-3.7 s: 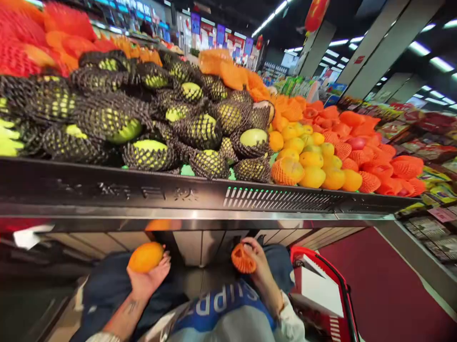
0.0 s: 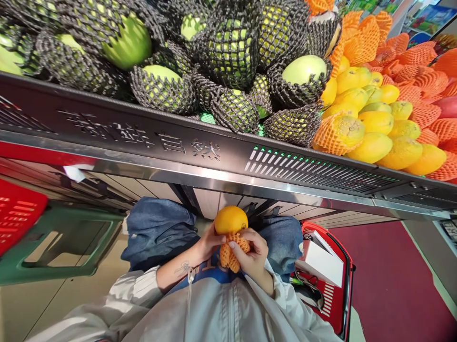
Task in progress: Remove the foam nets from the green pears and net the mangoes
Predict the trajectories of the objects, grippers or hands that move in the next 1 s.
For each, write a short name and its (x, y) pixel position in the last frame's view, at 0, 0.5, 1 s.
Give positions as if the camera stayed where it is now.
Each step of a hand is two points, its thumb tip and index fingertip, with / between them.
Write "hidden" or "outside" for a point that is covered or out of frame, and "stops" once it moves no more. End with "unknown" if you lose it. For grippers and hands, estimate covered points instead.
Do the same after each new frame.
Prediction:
yellow mango: (231, 221) (232, 236) (234, 233)
orange foam net: (233, 252) (238, 250) (238, 238)
right hand: (231, 240)/(236, 242) (241, 224)/(249, 229) (246, 218)/(230, 221)

